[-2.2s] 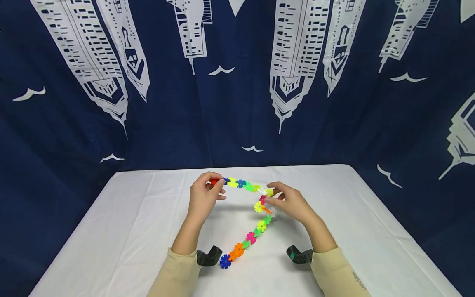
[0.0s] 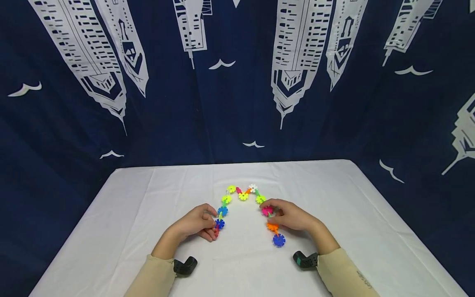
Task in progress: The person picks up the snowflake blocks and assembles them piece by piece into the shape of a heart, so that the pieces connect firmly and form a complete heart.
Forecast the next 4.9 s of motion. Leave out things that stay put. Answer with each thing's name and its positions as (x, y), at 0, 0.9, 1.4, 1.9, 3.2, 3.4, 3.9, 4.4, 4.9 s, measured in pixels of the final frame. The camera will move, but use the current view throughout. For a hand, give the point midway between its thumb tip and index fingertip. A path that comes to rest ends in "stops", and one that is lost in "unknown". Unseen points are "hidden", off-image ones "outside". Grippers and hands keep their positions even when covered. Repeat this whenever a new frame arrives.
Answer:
multicolored snowflake block chain: (243, 196) (240, 192) (229, 200) (227, 199) (228, 195) (227, 195) (235, 182) (239, 181) (242, 182)
left hand: (221, 220) (234, 191) (236, 188) (232, 189) (235, 181) (235, 181) (237, 181) (241, 181) (244, 181)
right hand: (269, 215) (247, 191) (244, 193) (248, 189) (244, 184) (244, 184) (247, 183) (248, 186) (250, 187)

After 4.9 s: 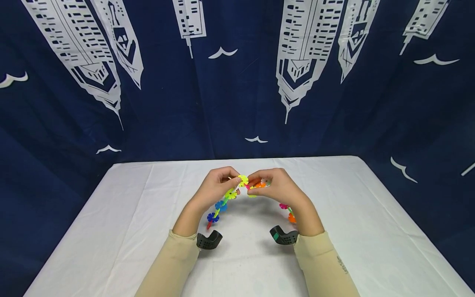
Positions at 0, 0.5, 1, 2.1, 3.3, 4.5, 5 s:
multicolored snowflake block chain: (243, 181) (244, 183) (243, 181) (239, 195) (237, 195) (223, 202) (218, 204)
left hand: (246, 181) (247, 184) (245, 181) (227, 187) (225, 231) (231, 243) (235, 243)
right hand: (252, 187) (252, 190) (252, 187) (282, 211) (271, 226) (262, 241) (253, 246)

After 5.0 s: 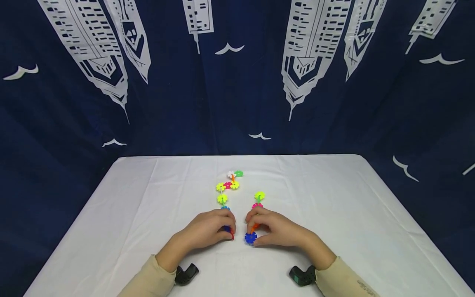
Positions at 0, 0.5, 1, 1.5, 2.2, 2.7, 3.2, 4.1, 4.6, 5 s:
multicolored snowflake block chain: (223, 199) (223, 200) (221, 199) (219, 199) (219, 200) (218, 199) (216, 201) (229, 220) (230, 227) (225, 221)
left hand: (239, 237) (243, 236) (244, 234) (244, 232) (244, 231) (245, 232) (244, 227) (233, 174) (247, 184) (252, 189)
right hand: (256, 240) (249, 242) (249, 241) (248, 240) (249, 239) (248, 238) (251, 230) (263, 201) (263, 200) (259, 202)

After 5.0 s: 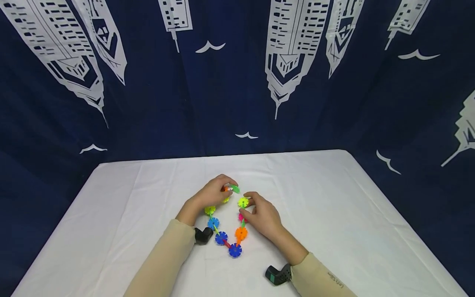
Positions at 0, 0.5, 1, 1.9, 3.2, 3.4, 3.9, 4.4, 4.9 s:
multicolored snowflake block chain: (214, 224) (215, 228) (214, 229) (214, 228) (215, 229) (215, 230) (216, 230) (218, 232) (219, 234)

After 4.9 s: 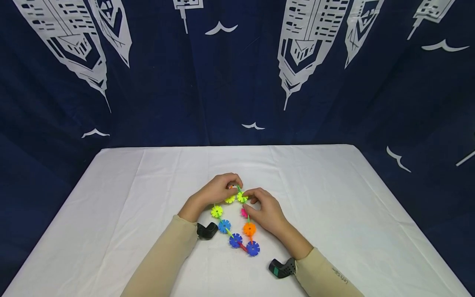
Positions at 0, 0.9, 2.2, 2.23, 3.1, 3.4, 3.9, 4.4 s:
multicolored snowflake block chain: (224, 226) (239, 230) (243, 234) stops
left hand: (244, 189) (254, 184) (249, 183) stops
right hand: (249, 201) (255, 189) (253, 191) (253, 191) (256, 190) stops

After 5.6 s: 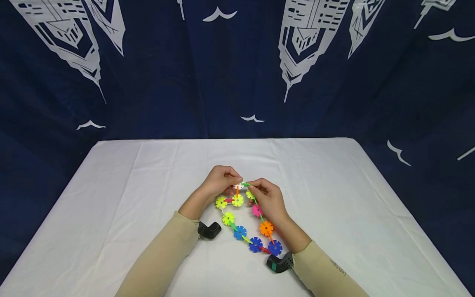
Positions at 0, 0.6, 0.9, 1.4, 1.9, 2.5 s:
right hand: (253, 186) (255, 184) (258, 191) stops

